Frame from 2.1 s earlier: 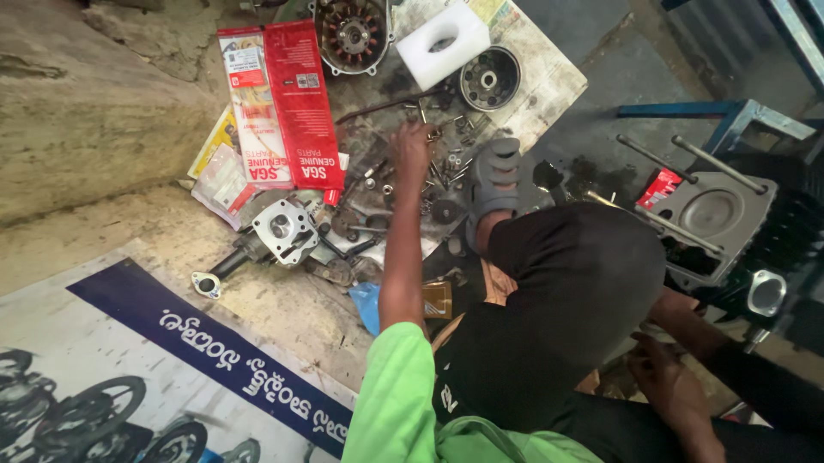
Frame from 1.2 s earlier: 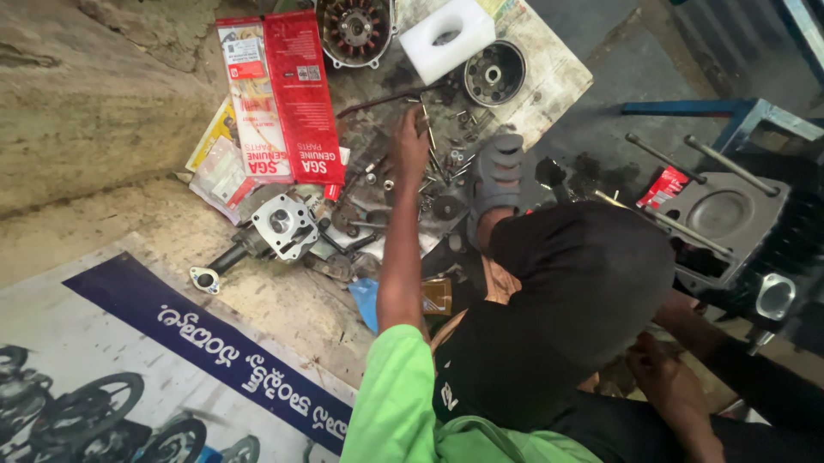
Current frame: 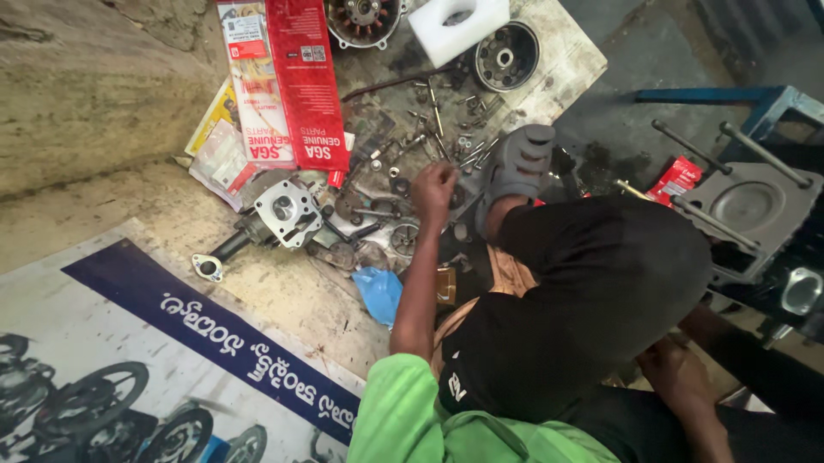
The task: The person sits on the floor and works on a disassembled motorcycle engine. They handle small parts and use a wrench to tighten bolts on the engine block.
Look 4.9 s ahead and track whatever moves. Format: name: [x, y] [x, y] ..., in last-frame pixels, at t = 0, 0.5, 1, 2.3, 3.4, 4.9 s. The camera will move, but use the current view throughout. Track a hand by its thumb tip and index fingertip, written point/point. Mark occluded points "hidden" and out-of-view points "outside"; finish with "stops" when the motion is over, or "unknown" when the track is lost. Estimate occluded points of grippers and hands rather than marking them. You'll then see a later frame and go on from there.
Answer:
left hand: [460, 167]/[453, 162] [457, 142]/[440, 138] [366, 177]/[373, 175] [457, 194]/[444, 180] [461, 151]/[448, 136] [524, 76]/[508, 46]
right hand: [640, 351]/[649, 347] [659, 337]/[663, 322] [675, 338]/[680, 330] [685, 330]/[693, 325] [683, 326]/[691, 322] [671, 331]/[677, 323]

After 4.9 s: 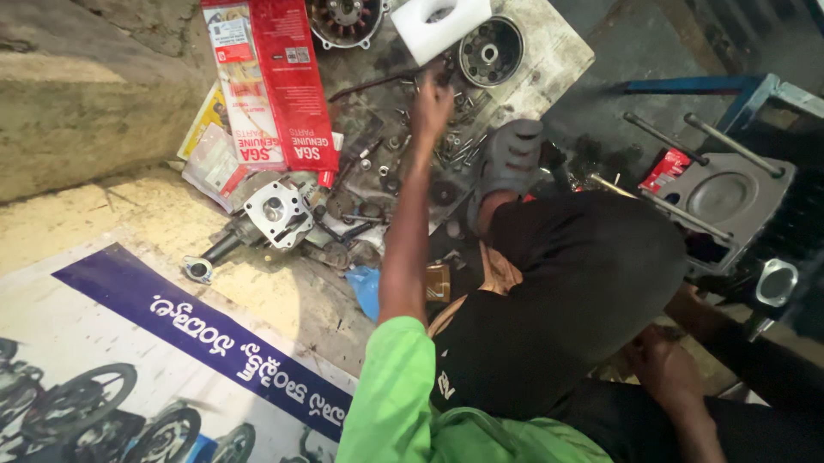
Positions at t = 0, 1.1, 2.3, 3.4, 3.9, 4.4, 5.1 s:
small metal bolt and washer parts: hidden hidden hidden hidden hidden [387, 166] [369, 168]
left hand: [459, 78]/[440, 47] [407, 114]/[401, 113] [453, 136]/[450, 116] [468, 151]/[460, 135] [391, 122]/[387, 119] [393, 151]/[394, 148] [365, 153]/[366, 154]
right hand: [628, 346]/[635, 338] [639, 343]/[644, 320] [642, 344]/[646, 330] [644, 338]/[652, 324] [645, 338]/[653, 328] [645, 339]/[653, 334] [643, 342]/[648, 335]

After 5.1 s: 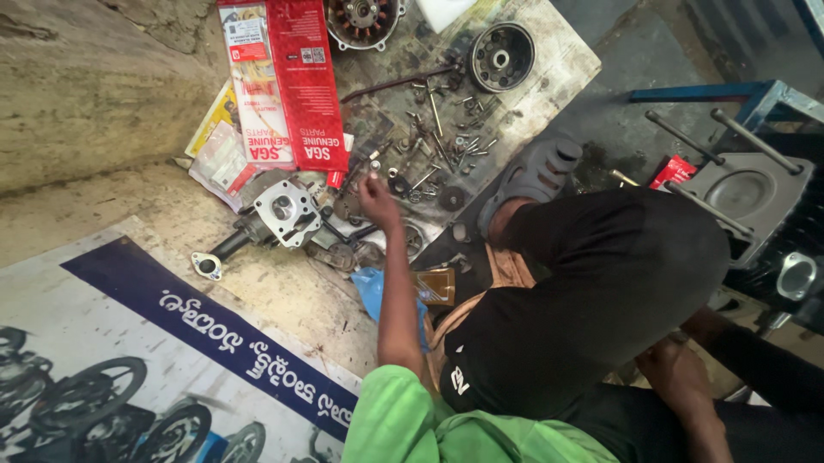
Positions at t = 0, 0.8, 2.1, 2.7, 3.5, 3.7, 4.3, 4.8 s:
small metal bolt and washer parts: [372, 176] [387, 163] [477, 241] outside outside outside outside outside
left hand: [368, 162]/[369, 163] [395, 148]/[389, 143] [489, 244]/[468, 243] outside outside outside outside outside
right hand: [637, 350]/[642, 344] [637, 347]/[643, 347] [636, 354]/[644, 329] outside outside outside outside outside

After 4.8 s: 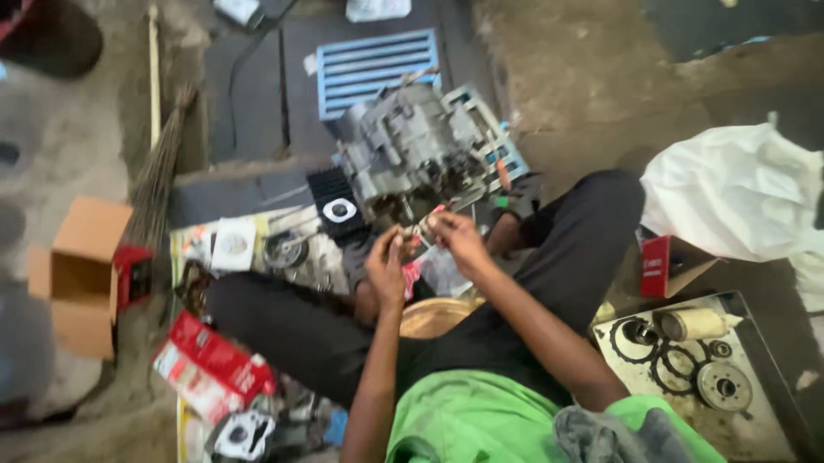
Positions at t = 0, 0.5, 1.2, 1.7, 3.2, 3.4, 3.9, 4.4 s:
small metal bolt and washer parts: [417, 230] [408, 218] [396, 228] [388, 209] [376, 206] [376, 205] hidden hidden
left hand: [398, 232]/[399, 222] [372, 235]/[374, 225] [396, 234]/[389, 225] [384, 206]/[385, 202] [377, 196]/[377, 204] [374, 195]/[373, 202] stops
right hand: [425, 216]/[421, 220] [408, 209]/[404, 210] [398, 222]/[399, 221] [397, 209]/[396, 203] [407, 211]/[401, 206] [395, 204]/[388, 195] [388, 193]/[388, 188] [384, 191]/[385, 190]

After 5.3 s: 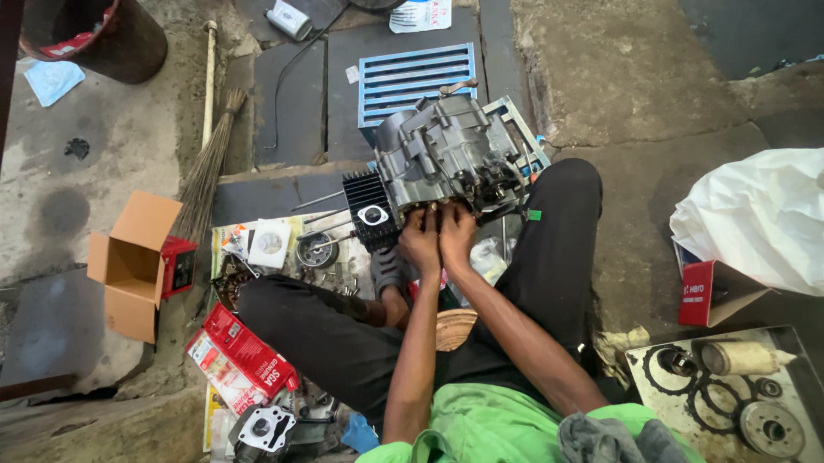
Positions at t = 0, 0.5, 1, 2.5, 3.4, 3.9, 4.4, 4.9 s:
left hand: [432, 196]/[426, 202] [431, 196]/[427, 202] [427, 197]/[421, 203] [418, 197]/[410, 197] [412, 199]/[406, 197] [411, 199]/[405, 198] [412, 199]/[407, 197] [396, 230]/[396, 232]
right hand: [444, 189]/[439, 195] [445, 189]/[439, 193] [436, 192]/[436, 196] [435, 189]/[425, 195] [433, 191]/[424, 195] [430, 190]/[427, 193] [453, 206]/[433, 226] [523, 217]/[523, 214]

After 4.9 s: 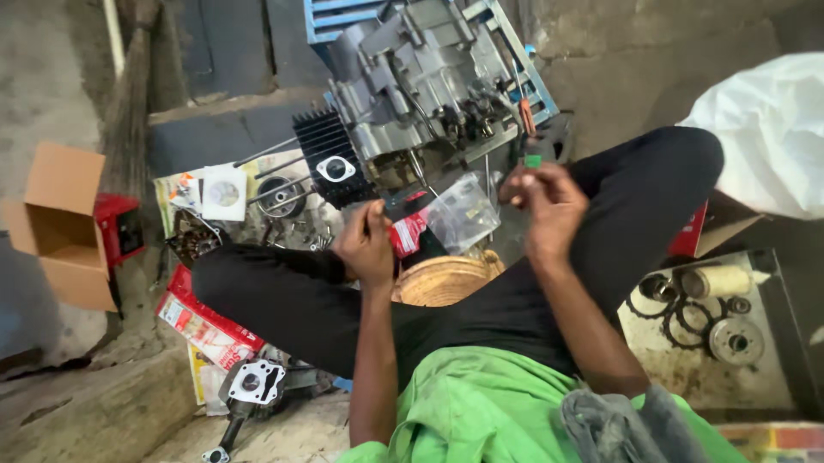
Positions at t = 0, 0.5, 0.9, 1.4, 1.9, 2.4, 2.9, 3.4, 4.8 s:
T-handle socket wrench: hidden hidden hidden hidden [536, 214] [486, 218] [447, 220] [428, 222] [422, 217]
left hand: [378, 202]/[378, 202] [378, 190]/[403, 196] [343, 166]/[380, 175] [374, 169]/[402, 181] [526, 219]/[529, 228] [493, 241]/[509, 223] [428, 183]/[452, 204] [417, 203]/[435, 194] [345, 138]/[341, 135]
right hand: [531, 175]/[530, 172] [508, 195]/[515, 188] [462, 188]/[467, 189] [466, 148]/[473, 133] [542, 166]/[508, 189] [441, 216]/[450, 213] [479, 279]/[468, 273] [437, 259]/[443, 269] [421, 252]/[427, 259]

